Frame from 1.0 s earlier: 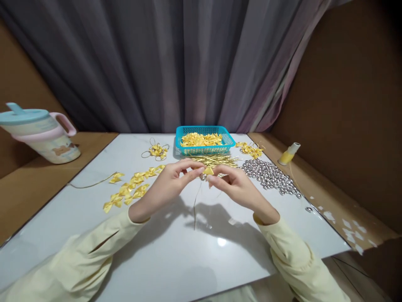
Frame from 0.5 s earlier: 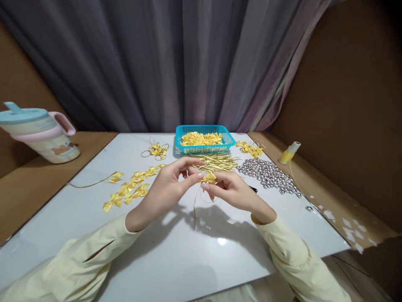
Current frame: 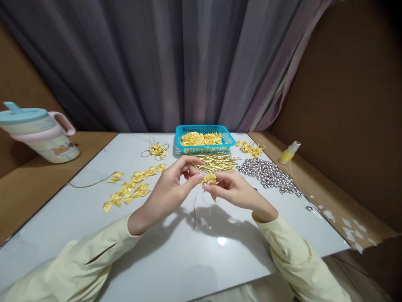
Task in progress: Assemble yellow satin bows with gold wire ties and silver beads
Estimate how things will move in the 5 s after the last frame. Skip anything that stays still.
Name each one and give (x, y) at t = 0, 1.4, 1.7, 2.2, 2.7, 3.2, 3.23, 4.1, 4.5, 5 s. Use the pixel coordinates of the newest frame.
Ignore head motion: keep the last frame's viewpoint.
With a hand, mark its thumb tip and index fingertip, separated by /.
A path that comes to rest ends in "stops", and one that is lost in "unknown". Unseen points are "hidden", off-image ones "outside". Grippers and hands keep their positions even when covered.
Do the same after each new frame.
yellow satin bow with gold tie and silver bead: (209, 179) (210, 175) (211, 176) (212, 176) (206, 174) (205, 173) stops
left hand: (204, 173)/(203, 165) (200, 177)/(205, 164) (200, 177)/(204, 168) (208, 175)/(208, 190) (205, 170)/(203, 186) stops
right hand: (205, 189)/(215, 196) (213, 186)/(217, 195) (213, 187)/(216, 199) (214, 183)/(213, 199) (202, 201)/(216, 195) (201, 190)/(206, 179) (201, 190)/(206, 178) (211, 174)/(208, 191) (204, 185)/(206, 175) (212, 176)/(210, 190)

